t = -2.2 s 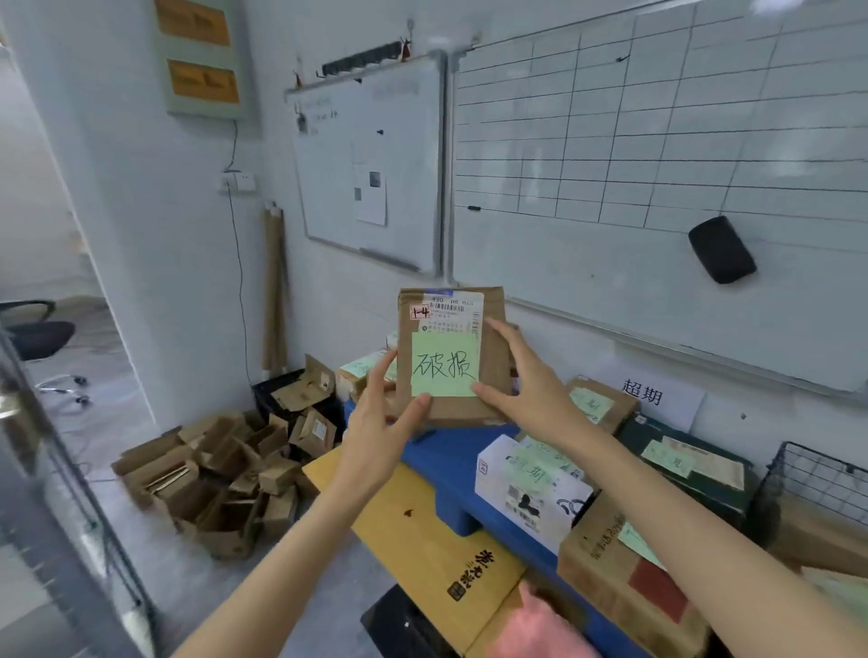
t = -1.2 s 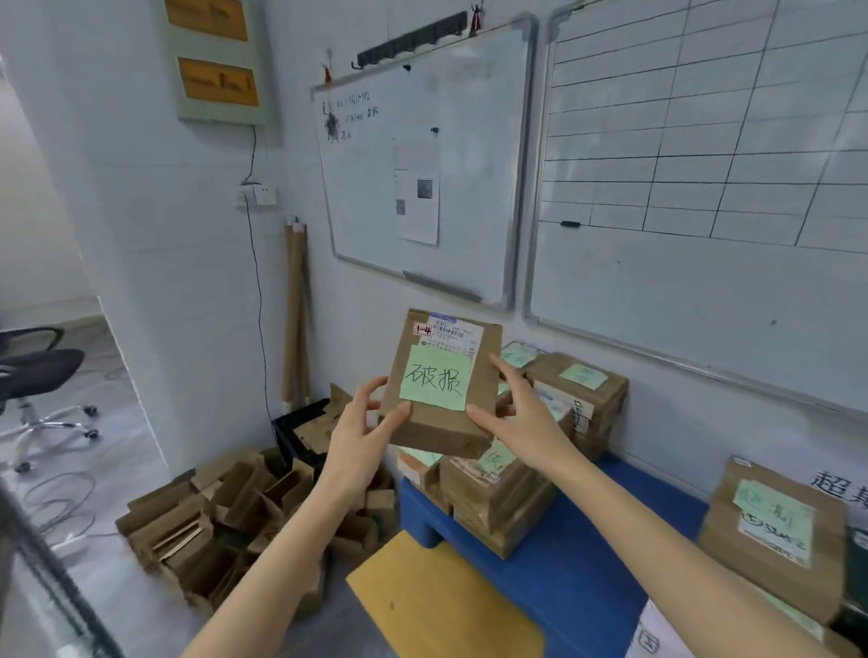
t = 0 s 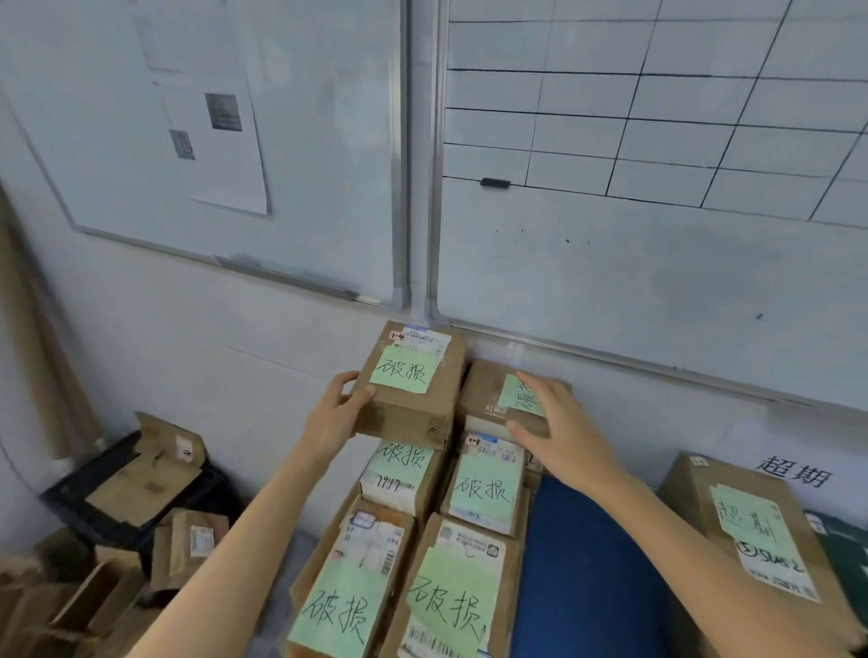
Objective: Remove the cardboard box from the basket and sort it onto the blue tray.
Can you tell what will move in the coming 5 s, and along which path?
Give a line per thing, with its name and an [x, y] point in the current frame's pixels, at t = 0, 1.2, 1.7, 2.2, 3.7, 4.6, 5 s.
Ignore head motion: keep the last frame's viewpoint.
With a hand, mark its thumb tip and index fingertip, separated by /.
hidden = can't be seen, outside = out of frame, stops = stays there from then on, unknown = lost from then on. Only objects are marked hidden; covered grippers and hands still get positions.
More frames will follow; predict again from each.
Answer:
flat cardboard box with green 破损 note: [411, 380] [417, 364] outside stops
left hand: [371, 383]/[364, 372] [458, 372]/[451, 337] [847, 524]/[800, 444] unknown
right hand: [508, 420]/[518, 367] [564, 420]/[579, 376] outside unknown

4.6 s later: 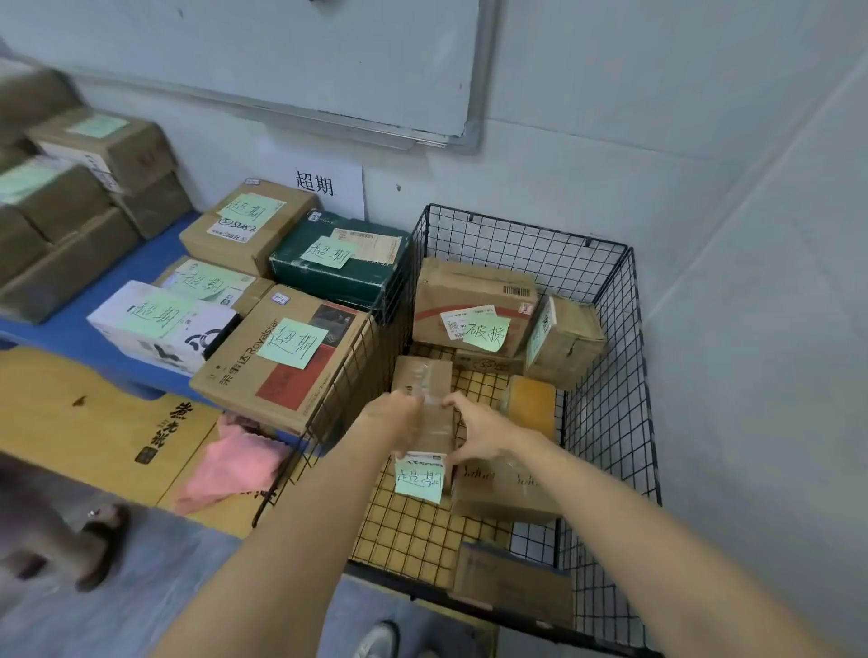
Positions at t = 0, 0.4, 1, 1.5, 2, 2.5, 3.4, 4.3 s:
small cardboard box with 超期 note and handwritten number: [422, 421] [451, 380] [489, 217] [527, 138] [526, 134] [471, 123] [290, 187] [351, 248]
left hand: [398, 459]/[417, 406] [433, 373]/[444, 323] [465, 202]/[452, 156] [477, 152]/[462, 64] [480, 202]/[459, 95] [415, 186]/[391, 97] [245, 241]/[213, 170] [322, 246]/[315, 225]
right hand: [443, 465]/[442, 401] [471, 384]/[476, 328] [538, 177]/[576, 168] [558, 133]/[616, 50] [492, 200]/[604, 46] [486, 161]/[540, 76] [298, 213]/[322, 129] [384, 238]/[418, 208]

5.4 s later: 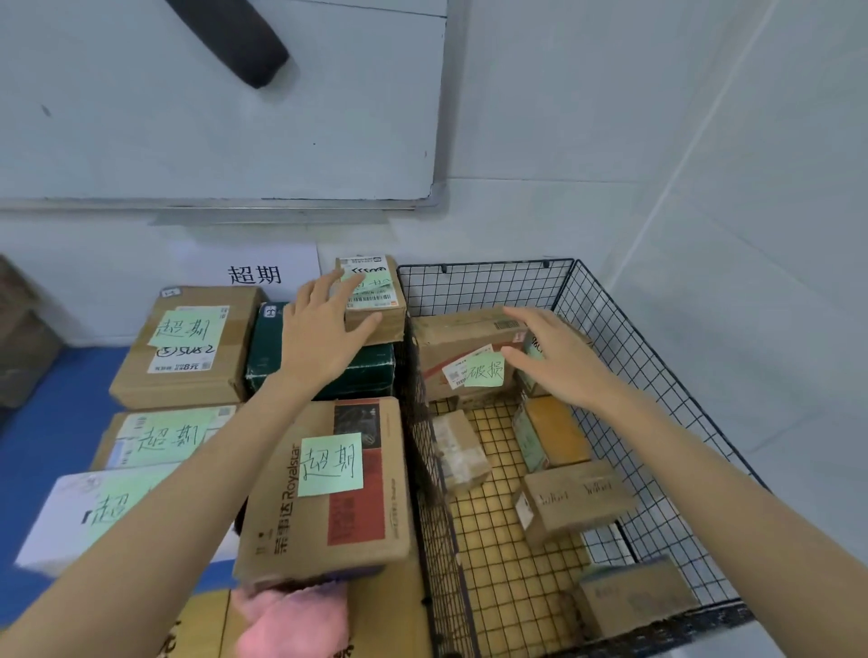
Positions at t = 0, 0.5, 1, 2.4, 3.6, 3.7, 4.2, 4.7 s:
long cardboard box with 超期 note and 2-4 sticker: [575, 501] [575, 501] [575, 501] [586, 495] [579, 344] [587, 316] [623, 217] [623, 247]
left hand: [376, 312]/[358, 276] [523, 342]/[487, 282] [606, 499]/[583, 433] [579, 521]/[560, 468] [550, 390]/[538, 319] [556, 357]/[538, 285] [574, 258]/[524, 187] [562, 306]/[531, 268]
right hand: [501, 347]/[504, 302] [566, 392]/[558, 335] [627, 520]/[588, 461] [620, 522]/[587, 489] [606, 344]/[604, 285] [617, 314]/[619, 262] [659, 216]/[690, 203] [669, 256]/[695, 161]

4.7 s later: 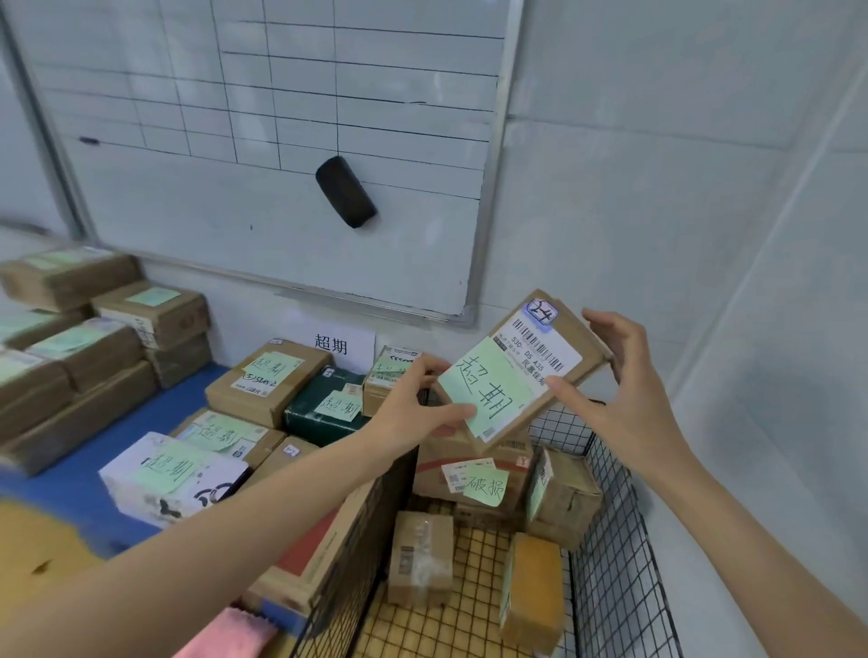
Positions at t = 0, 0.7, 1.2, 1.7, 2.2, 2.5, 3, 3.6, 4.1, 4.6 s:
long cardboard box with 超期 note and 2-4 sticker: [519, 370] [360, 365] [280, 339] [269, 338] [319, 388] [321, 389] [343, 373] stops
left hand: [474, 409]/[457, 372] [316, 423]/[314, 391] [231, 382]/[240, 354] [228, 357]/[241, 341] [296, 383]/[291, 380] [305, 397]/[302, 373] [325, 392]/[327, 361] [346, 368]/[353, 339] [420, 394]/[432, 358] [518, 507]/[525, 453]
right hand: [544, 385]/[584, 316] [393, 346]/[446, 271] [309, 310]/[338, 288] [269, 351]/[301, 327] [327, 380]/[354, 349] [344, 383]/[368, 354] [372, 393]/[394, 365] [408, 406]/[433, 377] [471, 456]/[511, 411] [545, 565]/[570, 495]

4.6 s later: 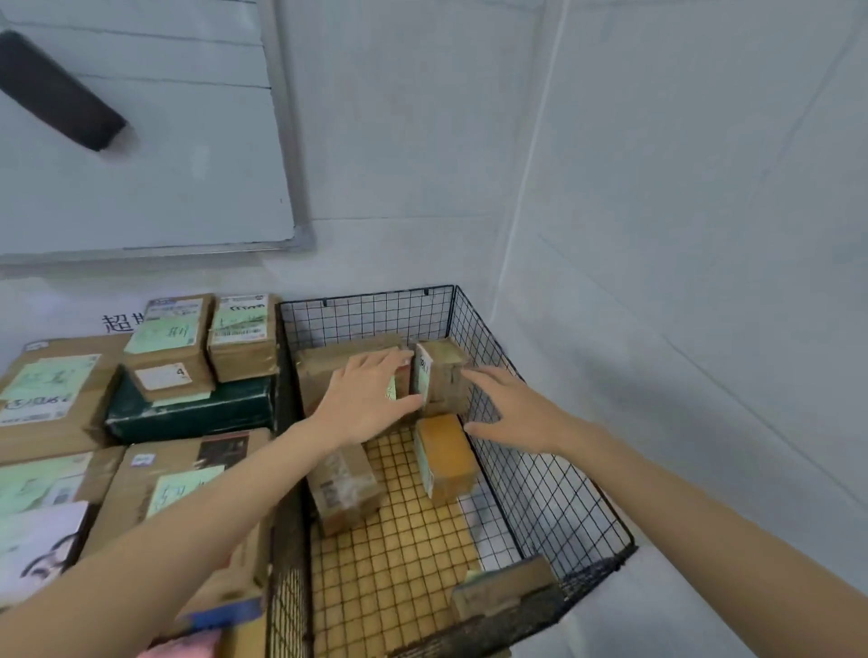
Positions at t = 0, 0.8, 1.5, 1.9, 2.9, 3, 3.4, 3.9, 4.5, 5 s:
blue-edged cardboard box with 超期 note: [505, 592] [505, 592] [486, 584] [437, 526] [408, 261] [416, 243] [405, 211] [354, 232] [126, 247] [9, 323]
left hand: [425, 391]/[413, 346] [463, 595]/[447, 548] [456, 619]/[450, 581] [405, 552]/[402, 520] [379, 293]/[371, 260] [379, 267]/[366, 236] [372, 253]/[333, 208] [328, 290]/[286, 264] [98, 312]/[70, 283] outside
right hand: [460, 425]/[460, 363] [488, 555]/[467, 516] [499, 564]/[486, 537] [455, 512]/[453, 482] [437, 261]/[447, 242] [444, 242]/[453, 221] [442, 217]/[465, 167] [372, 245]/[417, 143] [149, 260]/[168, 167] [47, 340]/[75, 256]

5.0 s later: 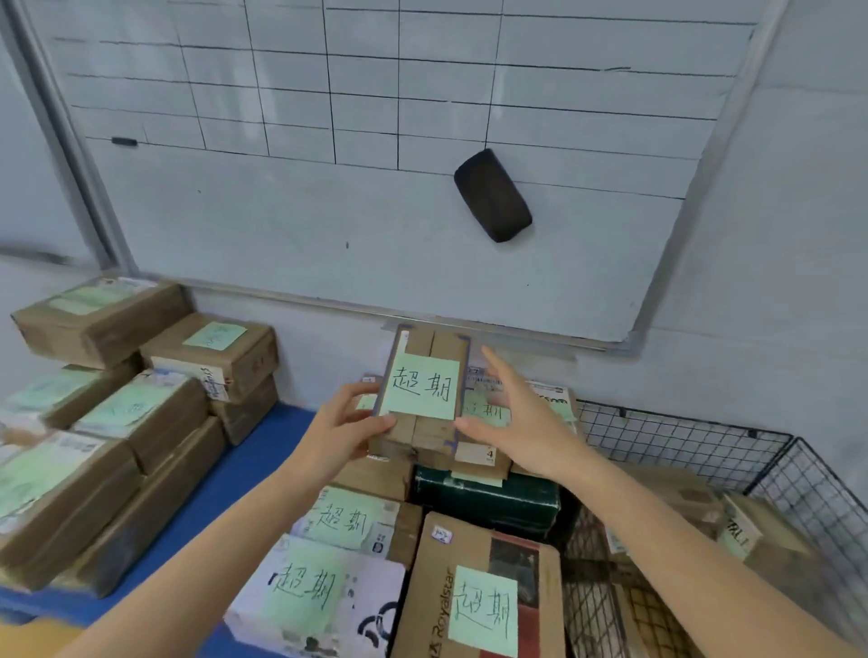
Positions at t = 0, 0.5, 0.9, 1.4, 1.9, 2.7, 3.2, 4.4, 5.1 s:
blue-edged cardboard box with 超期 note: [422, 391] [382, 428] [388, 416] [408, 399] stops
large red-striped cardboard box with 破损 note: [667, 505] [667, 505] [667, 505] [667, 505] [667, 505] [667, 505] [667, 505] [678, 507] outside
left hand: [390, 417]/[387, 391] [359, 432]/[349, 419] [389, 445]/[376, 402] [408, 417]/[393, 383] [425, 407]/[420, 371] [674, 477]/[638, 404] [716, 520]/[673, 455] [673, 512]/[620, 472] [839, 438]/[784, 348]
right hand: [454, 420]/[480, 342] [462, 415]/[466, 364] [458, 410]/[462, 362] [472, 423]/[476, 376] [491, 416]/[502, 372] [764, 500]/[778, 440] [762, 547]/[763, 483] [709, 518]/[719, 471] outside

